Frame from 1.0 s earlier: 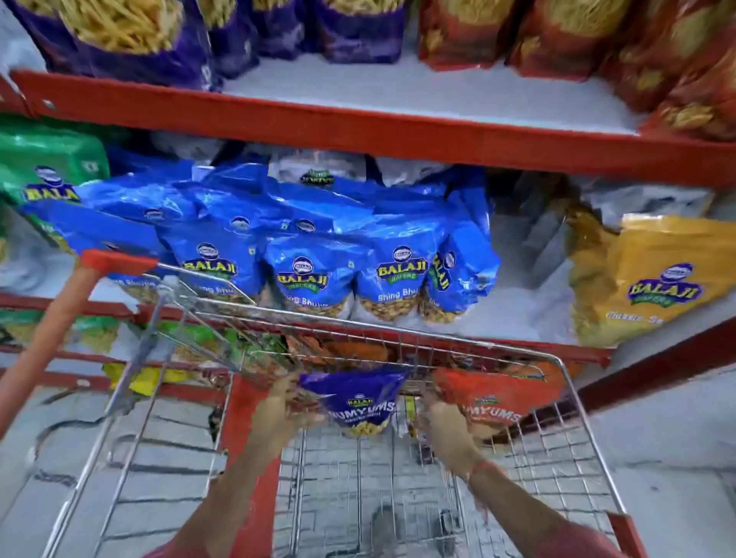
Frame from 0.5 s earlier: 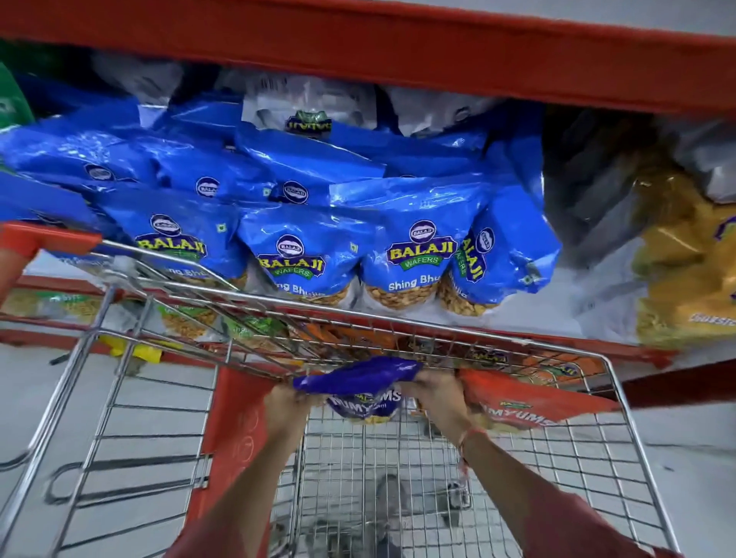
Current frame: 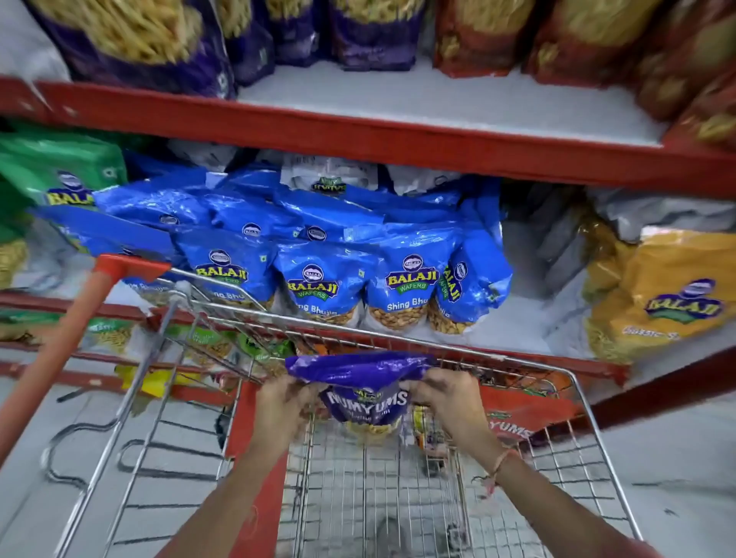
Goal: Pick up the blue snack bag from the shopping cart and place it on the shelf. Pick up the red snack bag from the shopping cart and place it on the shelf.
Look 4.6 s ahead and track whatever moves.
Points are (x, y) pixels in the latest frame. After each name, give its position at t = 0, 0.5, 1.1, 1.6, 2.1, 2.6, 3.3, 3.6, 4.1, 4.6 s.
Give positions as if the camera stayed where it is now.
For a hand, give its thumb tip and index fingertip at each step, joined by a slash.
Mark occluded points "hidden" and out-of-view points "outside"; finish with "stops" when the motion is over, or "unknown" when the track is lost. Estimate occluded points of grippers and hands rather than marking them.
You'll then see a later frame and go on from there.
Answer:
dark blue Numyums snack bag: (363, 396) (382, 281) outside outside outside (381, 2) (348, 24) stops
red Numyums snack bag: (517, 419) (517, 419) (517, 419) (517, 419) (517, 419) (517, 419) (517, 419) (517, 419) (517, 419) (494, 412)
left hand: (319, 388)/(321, 371) (311, 237)/(313, 217) outside outside outside outside/(309, 54) (286, 39)/(323, 65) (361, 191)/(388, 213) (432, 401)/(436, 383) (443, 405)/(435, 397)
right hand: (406, 388)/(414, 401) (459, 254)/(486, 282) outside outside outside outside/(426, 41) (497, 38)/(441, 79) (519, 219)/(480, 236) (570, 443)/(564, 405) (528, 416)/(542, 419)

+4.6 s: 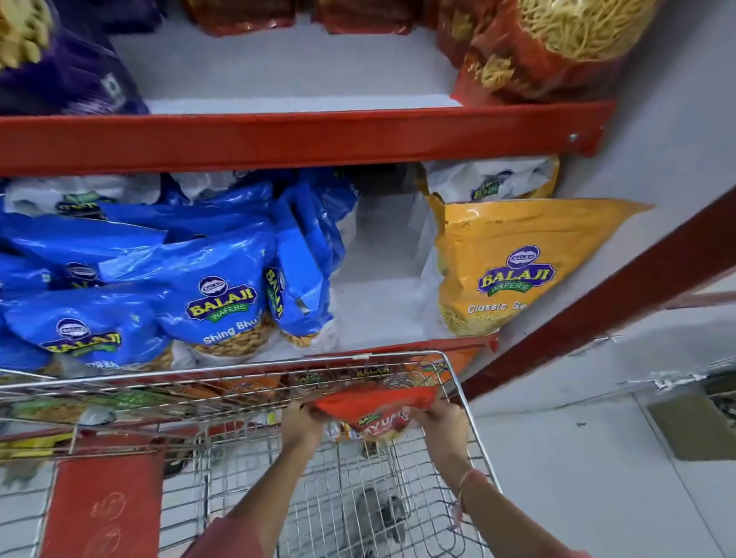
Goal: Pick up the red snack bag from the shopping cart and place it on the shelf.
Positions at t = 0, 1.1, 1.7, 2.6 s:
red Numyums snack bag: (373, 413) (335, 241) outside outside
left hand: (322, 416)/(317, 407) (185, 141)/(191, 149) outside outside
right hand: (405, 410)/(411, 415) (464, 128)/(449, 105) unknown

